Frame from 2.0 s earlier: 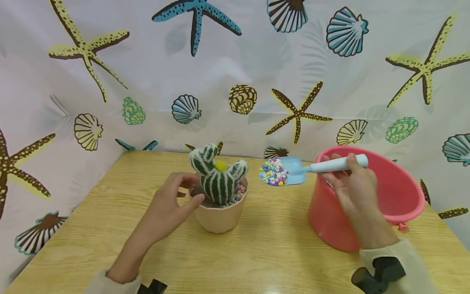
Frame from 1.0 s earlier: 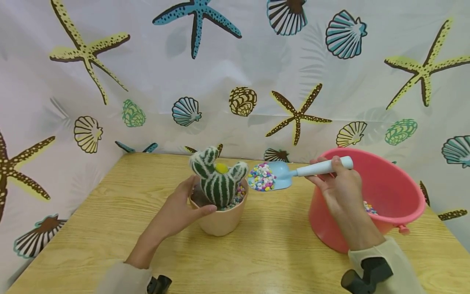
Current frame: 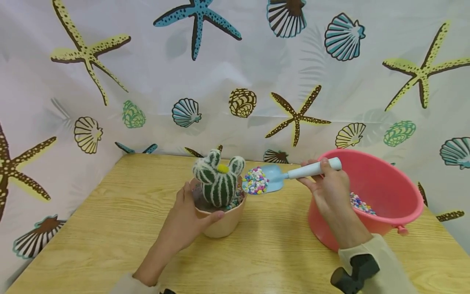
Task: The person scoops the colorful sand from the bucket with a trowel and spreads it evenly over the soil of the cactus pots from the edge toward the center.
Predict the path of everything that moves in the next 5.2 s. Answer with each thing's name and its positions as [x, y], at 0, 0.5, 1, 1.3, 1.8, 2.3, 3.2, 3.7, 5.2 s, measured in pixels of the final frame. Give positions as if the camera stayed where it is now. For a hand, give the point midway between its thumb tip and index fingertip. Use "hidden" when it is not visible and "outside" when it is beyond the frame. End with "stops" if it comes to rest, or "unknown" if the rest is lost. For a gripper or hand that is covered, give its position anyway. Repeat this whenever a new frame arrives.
light blue trowel: [287, 175] [283, 177] [278, 177] [277, 178] [276, 177] [275, 177] [274, 177] [279, 171] [287, 169]
right hand: [300, 156] [295, 158] [290, 157] [289, 156] [286, 155] [284, 155] [280, 150] [283, 144] [293, 141]

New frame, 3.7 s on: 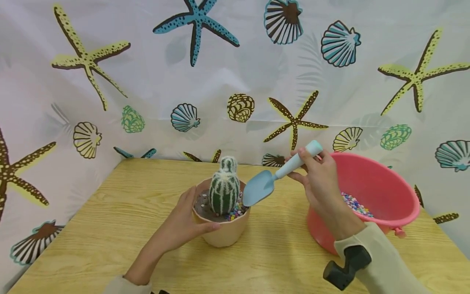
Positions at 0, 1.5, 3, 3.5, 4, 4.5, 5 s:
light blue trowel: [277, 175] [286, 173] [357, 163] [371, 167] [382, 171] [387, 175] [388, 180]
left hand: [199, 196] [195, 200] [248, 217] [258, 205] [269, 193] [278, 189] [286, 186]
right hand: [281, 148] [290, 145] [368, 139] [383, 143] [393, 148] [392, 151] [383, 151]

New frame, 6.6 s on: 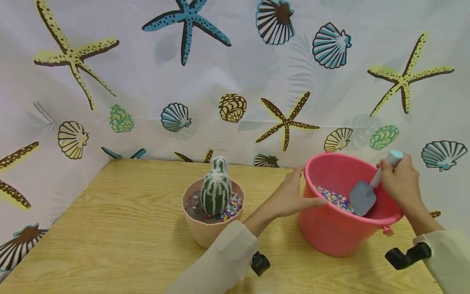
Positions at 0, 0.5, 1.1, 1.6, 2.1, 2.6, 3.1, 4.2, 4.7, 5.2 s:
light blue trowel: [372, 184] [365, 184] [351, 182] [356, 176] [341, 175] [355, 177] [348, 180] [358, 175] stops
right hand: [359, 160] [355, 158] [346, 156] [343, 152] [335, 152] [344, 152] [346, 154] [364, 156] [366, 157] [368, 156]

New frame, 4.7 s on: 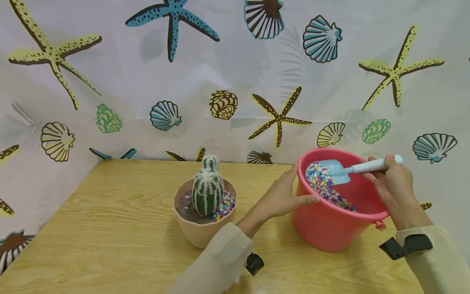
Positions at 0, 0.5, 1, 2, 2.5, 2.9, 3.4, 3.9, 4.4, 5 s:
light blue trowel: [352, 169] [353, 168] [350, 169] [334, 169] [322, 171] [313, 173] [306, 173] [297, 174] [285, 175] [273, 179]
left hand: [290, 174] [283, 173] [271, 173] [254, 184] [244, 190] [236, 195] [223, 203] [203, 213] [180, 201] [176, 193]
right hand: [358, 152] [361, 151] [358, 152] [344, 152] [335, 154] [327, 154] [319, 154] [311, 154] [298, 154] [285, 156]

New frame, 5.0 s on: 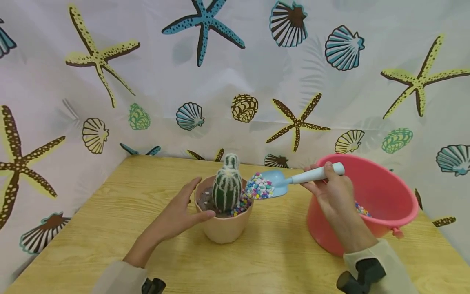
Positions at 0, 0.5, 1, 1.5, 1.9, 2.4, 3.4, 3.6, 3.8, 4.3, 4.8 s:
light blue trowel: [291, 180] [290, 178] [290, 177] [288, 179] [287, 179] [284, 179] [278, 180] [276, 179] [275, 180] [279, 175] [271, 173]
left hand: [198, 188] [203, 191] [199, 191] [208, 191] [207, 189] [207, 190] [203, 192] stops
right hand: [303, 158] [303, 157] [301, 158] [300, 158] [299, 158] [297, 158] [286, 157] [283, 156] [282, 155] [282, 147] [271, 146]

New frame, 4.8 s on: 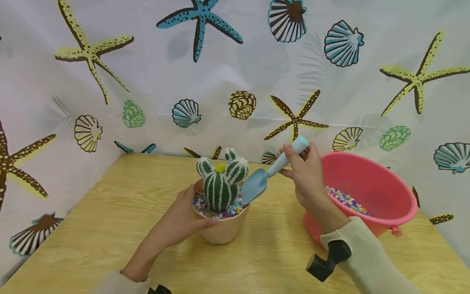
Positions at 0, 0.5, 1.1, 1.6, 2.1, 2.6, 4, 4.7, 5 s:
light blue trowel: [269, 172] [271, 173] [275, 171] [289, 169] [313, 169] [338, 164] [391, 169] [385, 179] [383, 178]
left hand: [200, 193] [199, 194] [199, 194] [198, 198] [201, 205] [220, 213] [269, 208] [291, 188] [292, 182]
right hand: [270, 145] [273, 146] [279, 144] [294, 142] [317, 141] [347, 136] [398, 144] [378, 151] [369, 150]

